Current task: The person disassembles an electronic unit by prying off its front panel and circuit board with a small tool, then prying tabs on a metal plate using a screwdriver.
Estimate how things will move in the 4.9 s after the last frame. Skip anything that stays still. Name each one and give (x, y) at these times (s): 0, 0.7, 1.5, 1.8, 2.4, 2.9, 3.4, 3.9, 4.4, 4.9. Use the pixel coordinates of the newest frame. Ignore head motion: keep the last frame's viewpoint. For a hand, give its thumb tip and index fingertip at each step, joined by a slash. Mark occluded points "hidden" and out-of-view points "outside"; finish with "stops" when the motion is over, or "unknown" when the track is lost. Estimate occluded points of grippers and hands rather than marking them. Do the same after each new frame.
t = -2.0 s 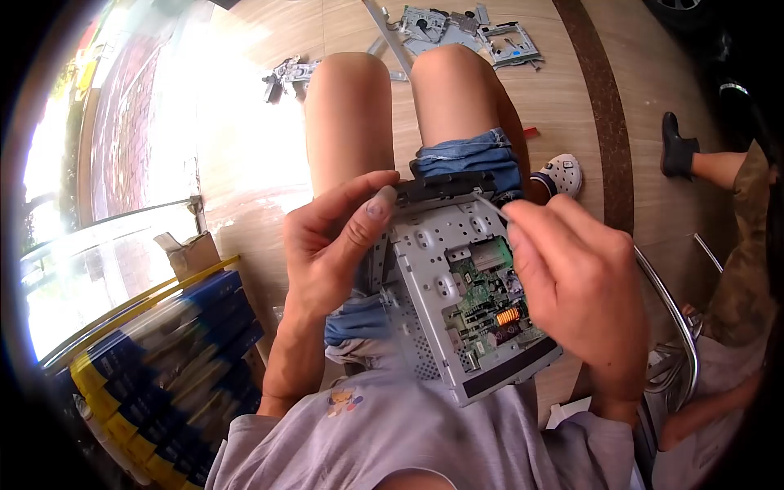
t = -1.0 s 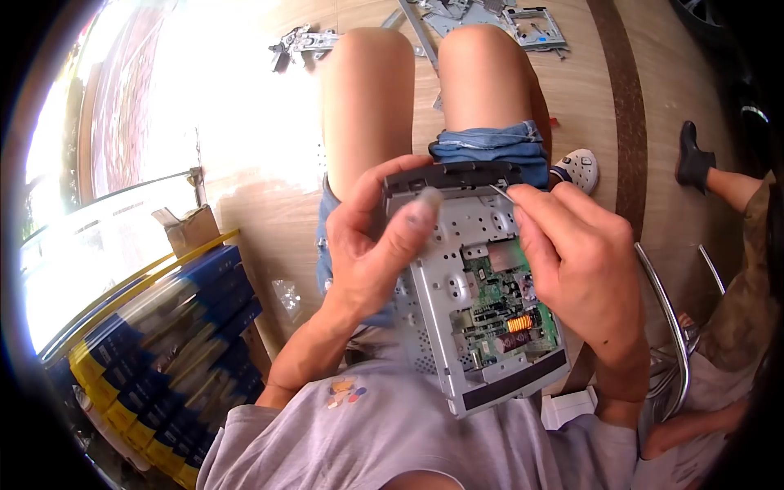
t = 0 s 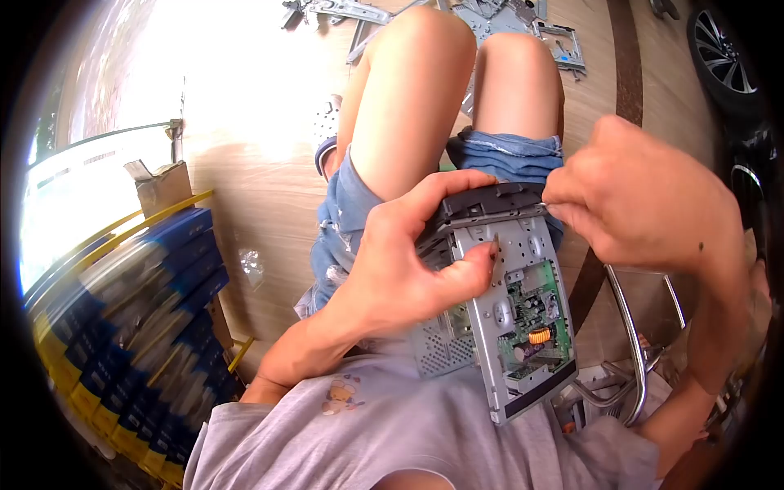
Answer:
metal car stereo unit with black front panel: (496, 300) (502, 284) (504, 288) (507, 284) (489, 282) (488, 296) (471, 329) (455, 331) (453, 318) (448, 310)
small thin screwdriver: (543, 206) (523, 178) (557, 202) (551, 202) (603, 293) hidden hidden hidden (532, 270) (530, 266)
left hand: (490, 256)/(485, 187) (473, 222)/(464, 163) (470, 217)/(457, 157) (472, 220)/(458, 159) (429, 245)/(427, 203) (507, 233)/(506, 179) (511, 280)/(518, 242) (488, 280)/(495, 238) (479, 262)/(494, 224) (479, 259)/(495, 224)
right hand: (579, 214)/(579, 209) (556, 178)/(557, 176) (570, 221)/(567, 207) (559, 222)/(544, 205) (535, 387)/(589, 273) (574, 386)/(565, 322) (525, 418)/(527, 383) (601, 330)/(604, 304) (553, 303)/(547, 266) (557, 297)/(552, 268)

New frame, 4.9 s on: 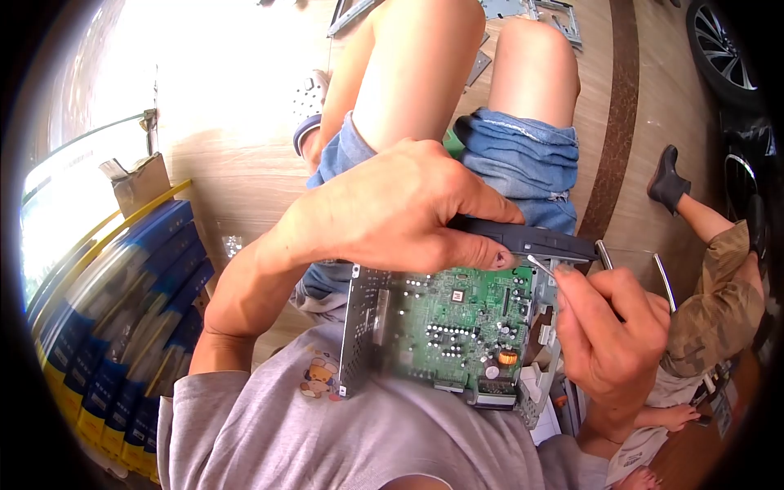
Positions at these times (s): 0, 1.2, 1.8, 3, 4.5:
right hand: (571, 300)/(568, 273) (561, 294)/(556, 266) (568, 301)/(566, 275) (566, 305)/(561, 280) (571, 283)/(566, 267)

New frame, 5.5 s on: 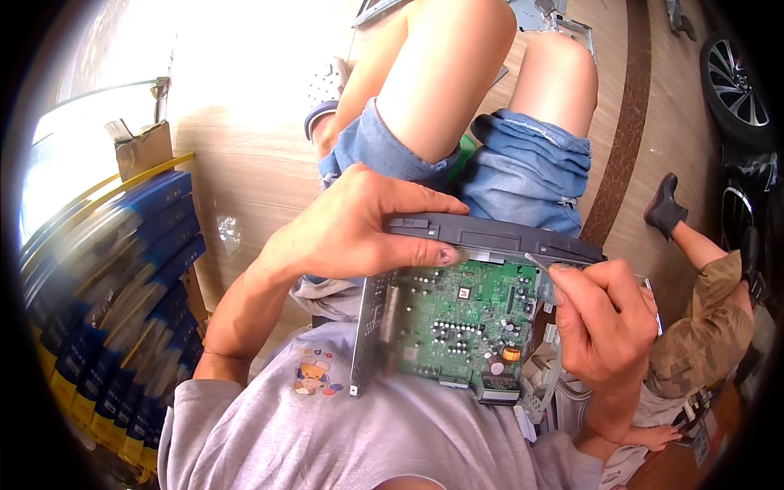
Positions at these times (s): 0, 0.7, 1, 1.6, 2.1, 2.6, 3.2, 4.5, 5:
metal car stereo unit with black front panel: (466, 310) (463, 311) (458, 307) (454, 302) (442, 302) (441, 304) (441, 307) (434, 312) (429, 311)
small thin screwdriver: (541, 266) (538, 263) (519, 253) (519, 246) (495, 237) (459, 238) (461, 251) (447, 247) (431, 243)
left hand: (446, 260)/(456, 211) (449, 260)/(454, 213) (445, 259)/(452, 211) (449, 248)/(456, 208) (443, 248)/(448, 210) (437, 254)/(443, 207) (408, 288)/(397, 171) (391, 279)/(388, 169) (389, 272)/(385, 170)
right hand: (562, 293)/(561, 272) (559, 290)/(554, 269) (549, 282)/(541, 258) (542, 268)/(537, 247) (521, 262)/(510, 238) (493, 261)/(472, 235) (491, 274)/(472, 250) (486, 279)/(455, 245) (466, 275)/(436, 243)

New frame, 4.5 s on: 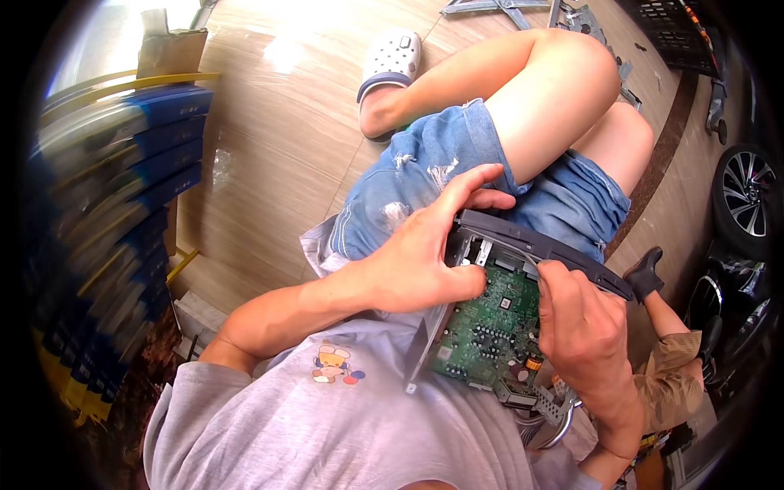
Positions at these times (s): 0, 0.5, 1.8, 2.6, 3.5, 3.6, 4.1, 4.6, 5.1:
metal car stereo unit with black front panel: (508, 316) (504, 314) (499, 322) (499, 326) (521, 307) (535, 303) (580, 285) (569, 274) (564, 276)
small thin screwdriver: (533, 260) (522, 252) (519, 266) (550, 264) (594, 268) (605, 265) (626, 256) (629, 233) (628, 231)
left hand: (472, 276)/(495, 169) (471, 268)/(491, 169) (477, 311)/(456, 190) (498, 324)/(476, 198) (525, 339)/(490, 163) (536, 329)/(511, 156) (580, 328)/(579, 141) (581, 319)/(550, 132) (576, 310)/(524, 126)
right hand: (553, 295)/(550, 261) (541, 288)/(536, 254) (533, 291)/(534, 267) (550, 288)/(559, 268) (582, 292)/(595, 273) (593, 285)/(608, 268) (612, 270)/(620, 255) (621, 253)/(627, 234) (616, 247)/(629, 229)

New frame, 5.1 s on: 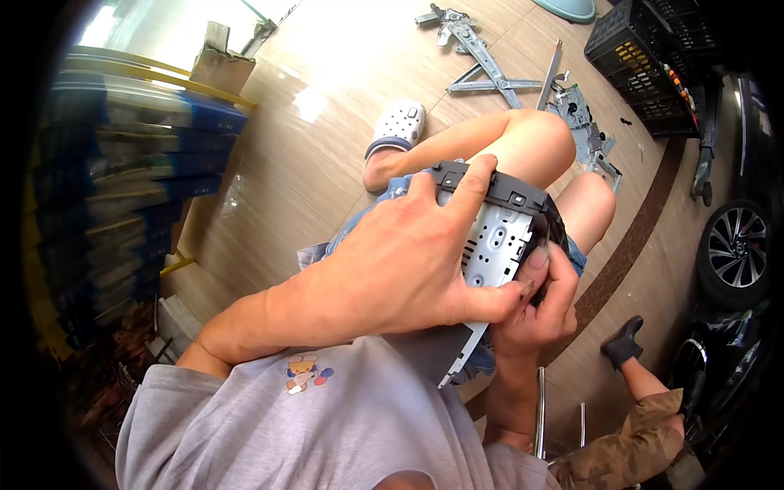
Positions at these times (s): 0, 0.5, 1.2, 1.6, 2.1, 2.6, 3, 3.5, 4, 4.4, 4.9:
metal car stereo unit with black front panel: (488, 267) (495, 282) (496, 278) (496, 283) (498, 287) (493, 289) (491, 287) (472, 293) (469, 286) (478, 285) (542, 352)
small thin screwdriver: (546, 239) (558, 253) (561, 247) (561, 250) (563, 253) (549, 248) (549, 257) (593, 302) (569, 270) (584, 273) hidden
left hand: (500, 295)/(461, 163) (499, 305)/(473, 165) (497, 301)/(472, 165) (495, 301)/(477, 167) (493, 305)/(478, 171) (487, 313)/(475, 178) (491, 320)/(465, 172) (477, 318)/(440, 165) (454, 224)/(465, 173) (447, 174)/(511, 175) (553, 257)/(558, 233)
right hand: (536, 250)/(549, 239) (561, 268)/(563, 262) (573, 254)/(568, 260) (574, 262)/(573, 268) (579, 267)/(575, 274) (557, 256)/(572, 259) (568, 268)/(576, 272) (554, 273)/(585, 243) (524, 259)/(557, 234) (543, 263)/(569, 241) (572, 283)/(588, 269)

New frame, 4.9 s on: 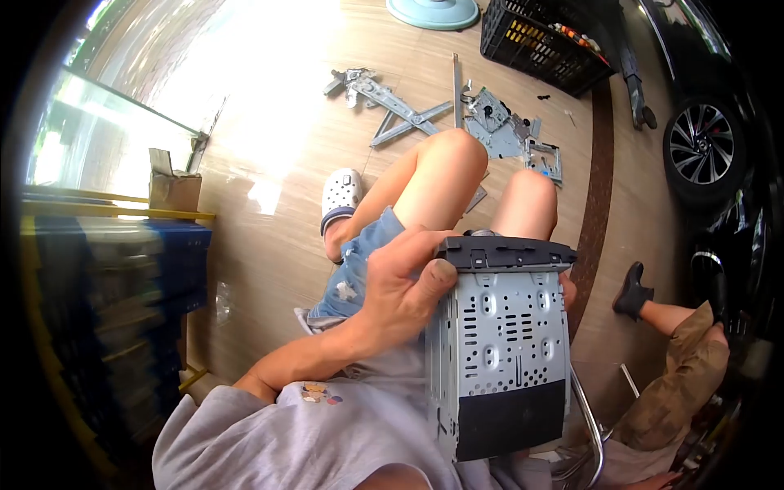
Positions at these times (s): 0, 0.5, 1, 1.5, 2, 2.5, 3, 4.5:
metal car stereo unit with black front panel: (502, 343) (466, 335) (478, 340) (479, 326) (476, 329) (485, 332) (490, 333) (490, 341)
small thin screwdriver: hidden hidden hidden (538, 278) (506, 280) (515, 282) (533, 293) (530, 293)
left hand: (452, 265)/(463, 242) (461, 229)/(455, 237) (480, 249)/(473, 252) (469, 223)/(493, 239) (459, 239)/(487, 254) (458, 241)/(485, 255) (464, 246)/(482, 258) (458, 252)/(478, 262)
right hand: (515, 272)/(526, 254) (494, 284)/(497, 270) (515, 307)/(512, 297) (547, 296)/(547, 278) (519, 301)/(519, 283) (524, 302)/(528, 285) (541, 307)/(547, 292) (540, 309)/(546, 291)

